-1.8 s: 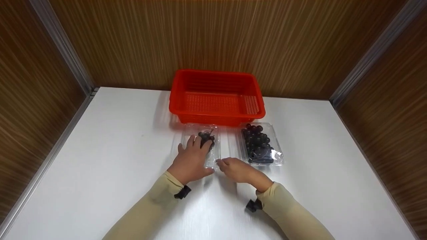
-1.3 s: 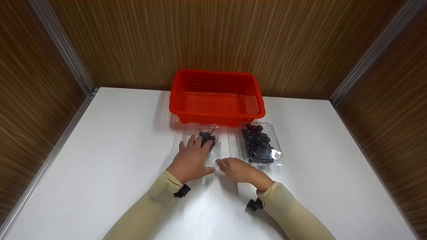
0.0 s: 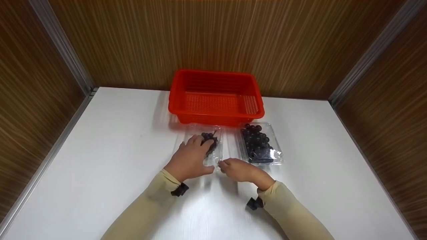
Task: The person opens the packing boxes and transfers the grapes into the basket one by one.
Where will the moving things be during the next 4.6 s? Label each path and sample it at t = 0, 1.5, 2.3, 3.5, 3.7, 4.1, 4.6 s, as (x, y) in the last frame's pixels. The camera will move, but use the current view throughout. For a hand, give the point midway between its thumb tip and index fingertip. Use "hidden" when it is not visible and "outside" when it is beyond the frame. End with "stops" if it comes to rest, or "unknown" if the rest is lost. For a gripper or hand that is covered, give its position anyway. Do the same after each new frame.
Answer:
left hand: (216, 152) (215, 149) (216, 150) (227, 149) (226, 151) (223, 150) (219, 148)

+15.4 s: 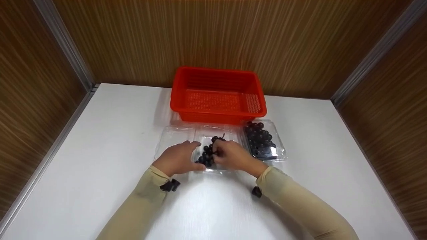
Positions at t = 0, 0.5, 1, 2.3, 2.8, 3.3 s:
bunch of dark grapes: (209, 153) (209, 152) (208, 150) (209, 145) (213, 141) (216, 137)
right hand: (219, 153) (220, 152) (220, 152) (223, 145) (225, 141) (229, 136)

